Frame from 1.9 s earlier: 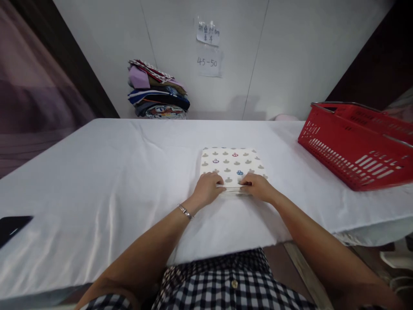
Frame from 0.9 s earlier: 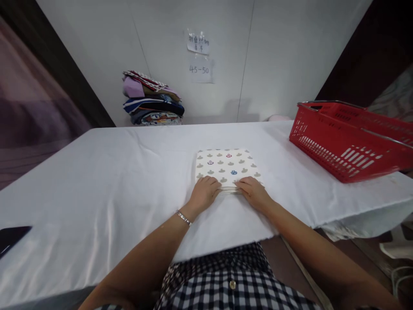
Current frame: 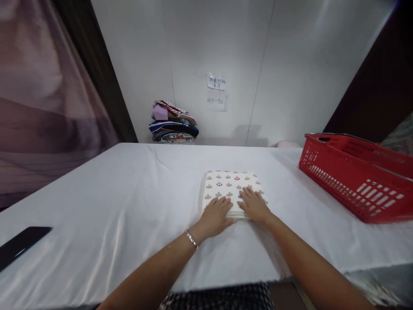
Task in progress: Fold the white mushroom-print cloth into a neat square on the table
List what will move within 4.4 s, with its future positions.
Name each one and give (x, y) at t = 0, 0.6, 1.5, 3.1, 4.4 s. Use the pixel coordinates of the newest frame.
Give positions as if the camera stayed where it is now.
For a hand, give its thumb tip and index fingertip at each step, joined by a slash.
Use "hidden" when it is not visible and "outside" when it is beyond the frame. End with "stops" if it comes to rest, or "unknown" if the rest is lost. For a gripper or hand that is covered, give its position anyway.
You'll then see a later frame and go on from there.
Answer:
left hand: (235, 217)/(235, 204) (224, 193)/(224, 185) (217, 184)/(209, 174) (224, 182)/(219, 174) unknown
right hand: (239, 202)/(239, 191) (245, 190)/(246, 181) (247, 180)/(249, 170) (243, 177)/(244, 169) (256, 202)/(264, 193)

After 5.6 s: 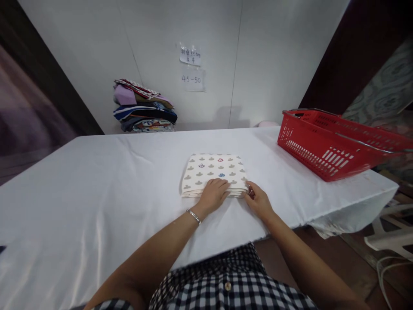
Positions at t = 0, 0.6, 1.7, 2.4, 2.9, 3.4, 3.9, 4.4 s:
left hand: (229, 193)/(232, 186) (236, 191)/(237, 190) (237, 189)/(237, 189) (230, 189)/(237, 187) (232, 191)/(237, 188) (236, 189)/(237, 189) stops

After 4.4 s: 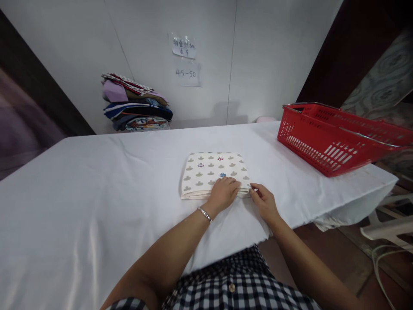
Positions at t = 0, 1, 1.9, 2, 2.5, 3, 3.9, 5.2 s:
left hand: (239, 189)/(240, 188) (229, 179)/(230, 176) (199, 173)/(189, 170) (203, 175)/(192, 170) (204, 178)/(193, 171) (204, 177)/(195, 174) (202, 189)/(197, 199) (204, 187)/(199, 190)
right hand: (251, 190)/(249, 186) (239, 185)/(237, 173) (239, 168)/(243, 159) (241, 168)/(244, 159) (223, 169)/(223, 160) (204, 170)/(204, 161) (213, 202)/(205, 190) (208, 189)/(207, 188)

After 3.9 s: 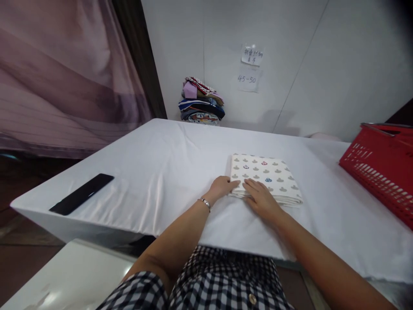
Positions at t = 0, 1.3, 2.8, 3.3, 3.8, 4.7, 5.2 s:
white mushroom-print cloth: (263, 177) (263, 177) (260, 175) (258, 177) (257, 178) (242, 177) (244, 172)
left hand: (239, 181)/(232, 189) (240, 181)/(234, 182) (238, 181)/(235, 177) (233, 182)/(231, 176) (237, 181)/(229, 172) (219, 157)/(211, 147) (244, 187)/(242, 170)
right hand: (246, 197)/(241, 184) (247, 183)/(244, 182) (250, 189)/(246, 177) (280, 178)/(280, 173) (271, 163)/(277, 159) unknown

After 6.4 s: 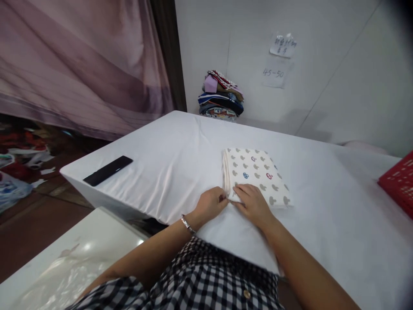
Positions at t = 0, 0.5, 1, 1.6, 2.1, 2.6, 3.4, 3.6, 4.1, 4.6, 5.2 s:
left hand: (226, 201)/(224, 202) (228, 185)/(226, 190) (231, 184)/(227, 188) (232, 175)/(227, 177) (229, 165)/(225, 168) (227, 163)/(227, 162) (230, 163)/(226, 169) (228, 164)/(226, 168) (229, 161)/(227, 165) (228, 158)/(227, 161) (227, 153)/(226, 159)
right hand: (235, 202)/(231, 189) (239, 202)/(231, 193) (236, 205)/(229, 200) (237, 204)/(230, 199) (238, 204)/(231, 198) (238, 203)/(232, 198) (238, 203)/(231, 198) (238, 203)/(231, 198) (238, 203)/(231, 197) (251, 175)/(247, 170) (249, 154)/(250, 152)

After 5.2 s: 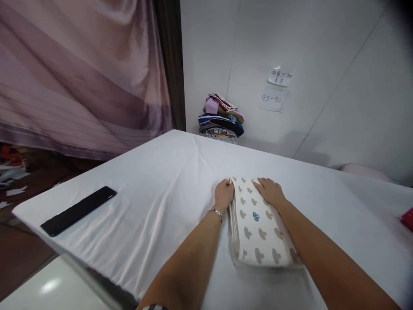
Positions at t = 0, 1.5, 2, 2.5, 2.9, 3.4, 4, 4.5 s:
white mushroom-print cloth: (259, 219) (265, 217) (266, 220) stops
left hand: (232, 183)/(232, 190) (234, 187)/(231, 181) (236, 208)/(235, 202) (239, 208)/(234, 204) (237, 209)/(236, 211) (237, 213)/(234, 213) (239, 236)/(240, 241) (237, 236)/(238, 239)
right hand: (256, 184)/(256, 180) (243, 223)/(239, 209) (248, 231)/(242, 214) (248, 229)/(242, 217) (248, 229)/(241, 218) (246, 230)/(241, 218) (254, 236)/(246, 229) (248, 244)/(241, 232)

